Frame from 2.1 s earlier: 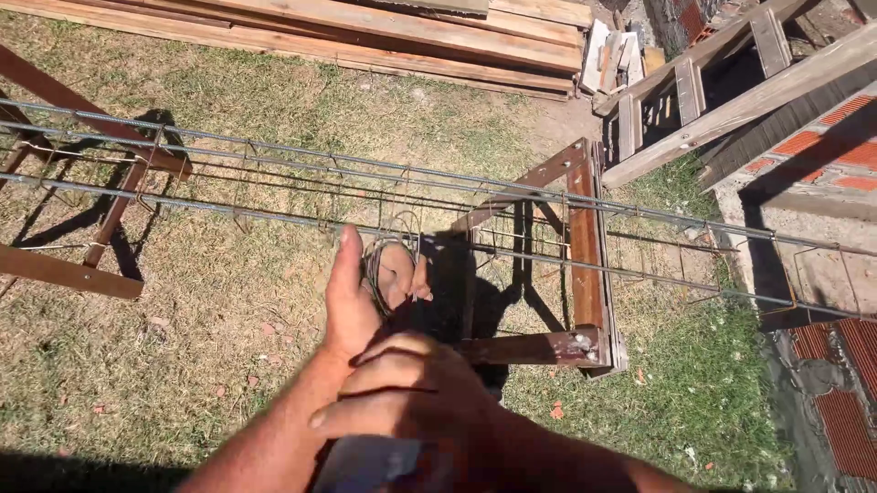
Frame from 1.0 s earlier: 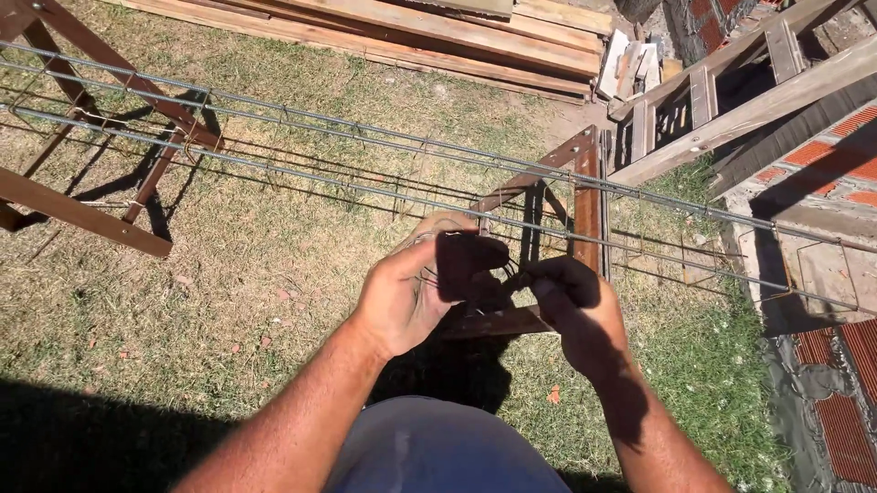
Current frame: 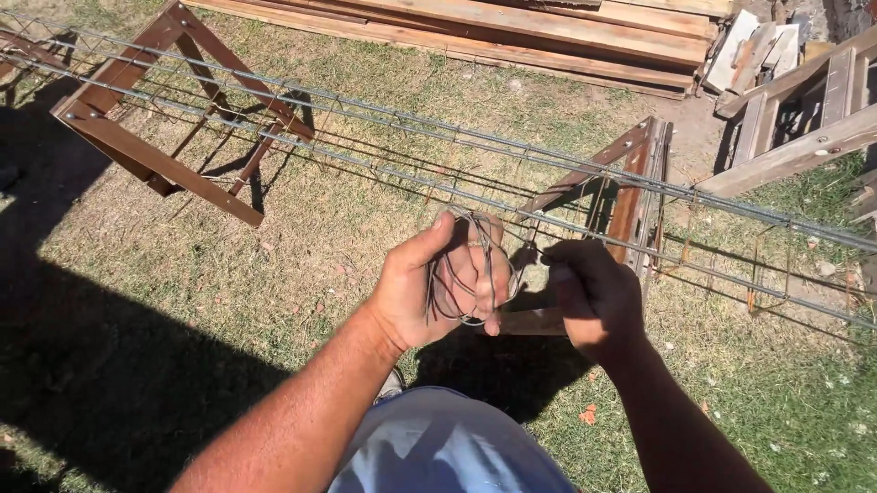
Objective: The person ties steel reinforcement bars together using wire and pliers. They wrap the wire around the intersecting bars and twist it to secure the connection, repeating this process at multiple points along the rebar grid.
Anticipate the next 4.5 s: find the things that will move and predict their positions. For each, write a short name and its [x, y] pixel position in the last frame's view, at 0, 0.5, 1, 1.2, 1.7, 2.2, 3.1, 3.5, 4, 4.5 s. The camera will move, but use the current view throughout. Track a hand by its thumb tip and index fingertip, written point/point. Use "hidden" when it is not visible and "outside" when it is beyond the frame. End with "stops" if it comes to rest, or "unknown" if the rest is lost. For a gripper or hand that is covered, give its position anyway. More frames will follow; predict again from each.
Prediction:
bundle of thin tie wire: [469, 270] [474, 263] [465, 243] [455, 266] [496, 232] [494, 236] [472, 233] [469, 236] stops
left hand: [430, 205]/[497, 235] [474, 226]/[513, 258] [456, 186]/[479, 261] [489, 232]/[453, 280] [510, 222]/[510, 231] [501, 233]/[492, 210] [506, 221]/[496, 212] [503, 227]/[496, 215] stops
right hand: [561, 268]/[552, 260] [573, 272]/[557, 258] [584, 261]/[568, 252] [585, 258]/[576, 263] [525, 237]/[517, 237] [521, 217]/[524, 219] [510, 223]/[513, 223] [515, 224]/[511, 225] [507, 226]/[510, 232] [501, 224]/[506, 230]

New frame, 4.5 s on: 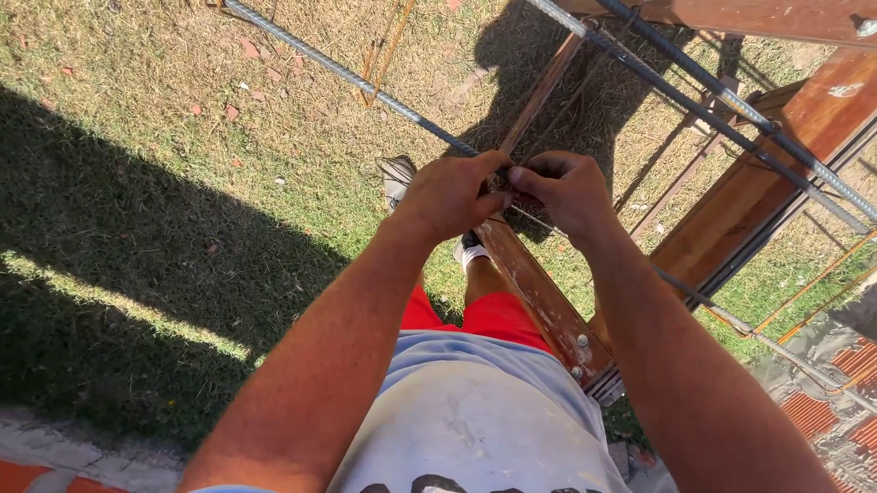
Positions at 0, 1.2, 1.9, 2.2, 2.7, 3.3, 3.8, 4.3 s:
bundle of thin tie wire: [441, 182] [438, 181] [437, 168] [426, 160] [420, 161] [421, 155] [418, 154] [425, 157]
left hand: [505, 199]/[507, 164] [504, 198]/[508, 167] [517, 202]/[504, 165] [514, 212]/[507, 172] [498, 192]/[495, 174] [496, 183]/[495, 174] [499, 186]/[495, 175] [504, 192]/[498, 176]
right hand: [514, 173]/[519, 175] [520, 174]/[522, 173] [520, 205]/[524, 188] [520, 204]/[525, 191] [513, 209]/[534, 197] stops

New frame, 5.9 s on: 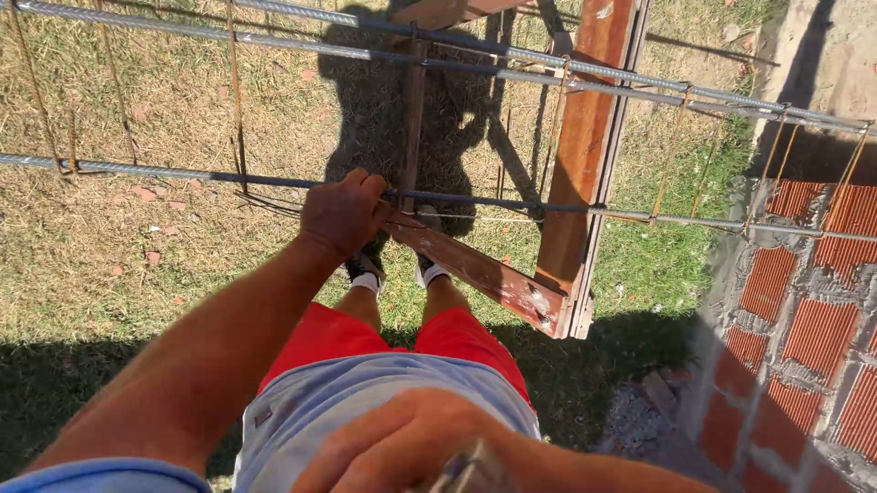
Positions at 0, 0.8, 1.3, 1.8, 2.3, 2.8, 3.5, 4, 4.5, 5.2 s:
bundle of thin tie wire: [299, 208] [290, 203] [333, 141] [346, 185] [348, 190] [342, 187] [343, 182] [324, 187] stops
steel end-cutting pliers: hidden [709, 227] [661, 223] stops
left hand: [391, 204]/[380, 189] [387, 216]/[365, 188] [401, 223]/[368, 196] [376, 196]/[391, 181] [373, 206]/[402, 192] [376, 202]/[399, 188] [404, 184]/[381, 211] [403, 188]/[370, 217] [403, 194]/[378, 217] [404, 198]/[393, 203]

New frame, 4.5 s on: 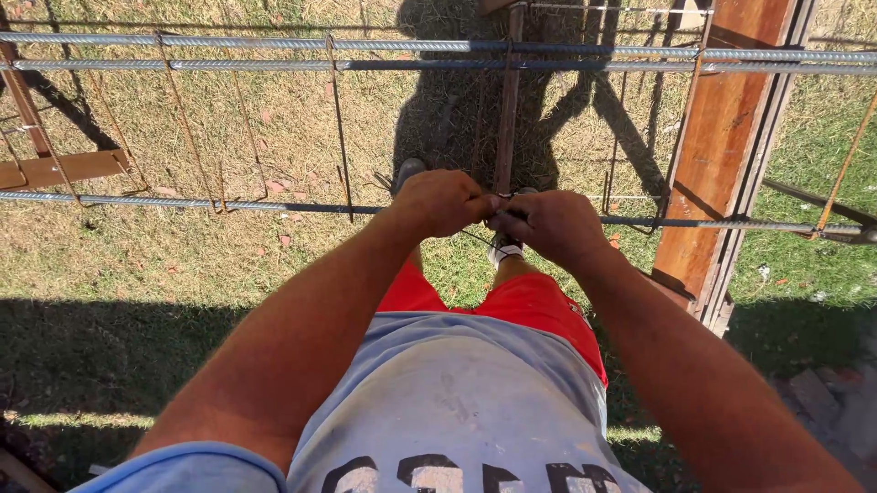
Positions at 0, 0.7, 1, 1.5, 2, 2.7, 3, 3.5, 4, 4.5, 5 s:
bundle of thin tie wire: [418, 199] [417, 194] [416, 192] [415, 190] [412, 188] [405, 167] [399, 165] [399, 167] [381, 171] [473, 367] outside
left hand: [500, 198]/[474, 220] [501, 201]/[490, 204] [502, 200]/[488, 206] [500, 195]/[488, 206] [486, 223]/[477, 215] [496, 229]/[467, 213] [500, 229]/[469, 210] [485, 211]/[469, 213] [481, 225]/[463, 209] [475, 289]/[479, 282] [433, 469]/[437, 490]
right hand: [500, 222]/[507, 217] [495, 226]/[511, 222] [489, 230]/[510, 215] [479, 230]/[512, 218] [483, 227]/[511, 217] [496, 226]/[513, 214] [498, 230]/[515, 216] [503, 229]/[506, 213] [516, 228]/[506, 190] [531, 369]/[514, 302] [499, 362]/[502, 365]

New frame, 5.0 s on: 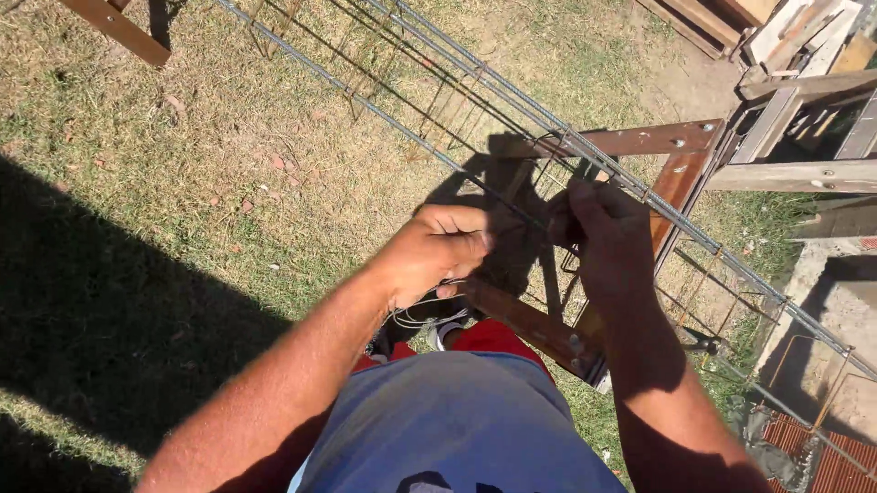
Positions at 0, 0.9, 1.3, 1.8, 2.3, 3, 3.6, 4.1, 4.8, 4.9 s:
bundle of thin tie wire: [428, 301] [495, 286] [433, 267] [386, 268] [398, 310] [446, 270] [486, 216] [470, 212] [474, 194] [475, 195]
left hand: [493, 237]/[492, 248] [507, 282]/[526, 263] [352, 238]/[498, 212] [333, 232]/[397, 271] [423, 329]/[401, 341] [463, 251]/[473, 249] [502, 204]/[500, 191] [505, 207]/[504, 200] [516, 206]/[494, 206] [515, 208]/[491, 207]
right hand: [573, 183]/[558, 204] [579, 189]/[560, 205] [593, 166]/[562, 173] [590, 153]/[564, 164] [542, 191]/[529, 211] [511, 225]/[535, 212] [504, 226]/[521, 232] [504, 228]/[523, 232] [503, 222]/[516, 225] [500, 225]/[507, 220]

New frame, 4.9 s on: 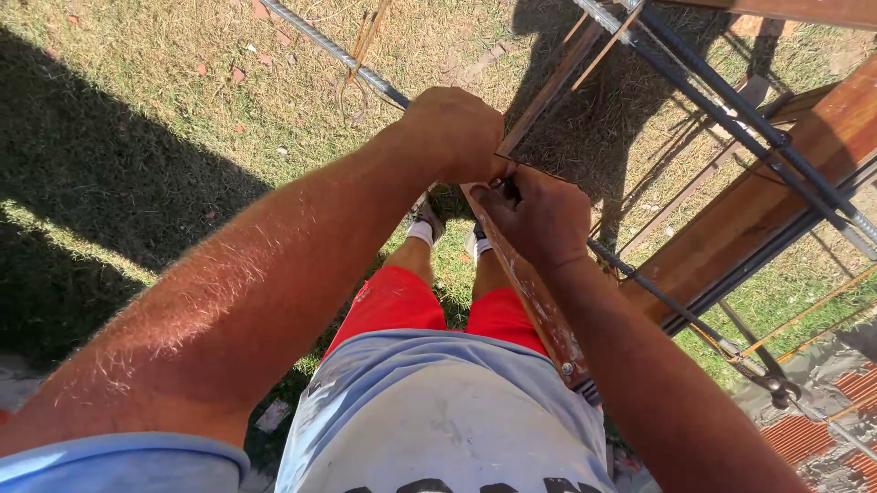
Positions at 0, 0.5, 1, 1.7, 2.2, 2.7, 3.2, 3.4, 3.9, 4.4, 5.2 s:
bundle of thin tie wire: [445, 141] [444, 131] [435, 137] [400, 201] [405, 227] [424, 227] [446, 262] [442, 299] [496, 297] [480, 319] [497, 286]
left hand: [506, 169]/[473, 157] [516, 167]/[473, 155] [488, 162]/[484, 162] [407, 190]/[418, 175] [405, 211]/[420, 199] [433, 208]/[439, 187] [502, 160]/[499, 161] [505, 162]/[505, 163] [499, 166]/[508, 161] [496, 169]/[506, 167] [497, 167]/[504, 156]
right hand: [484, 189]/[498, 178] [486, 178]/[509, 180] [492, 184]/[521, 191] [489, 179]/[524, 195] [490, 178]/[527, 197] [491, 179]/[525, 196] [496, 173]/[524, 193] [500, 175]/[522, 189] [512, 201]/[527, 162] [513, 123]/[512, 131] [522, 235]/[516, 224]

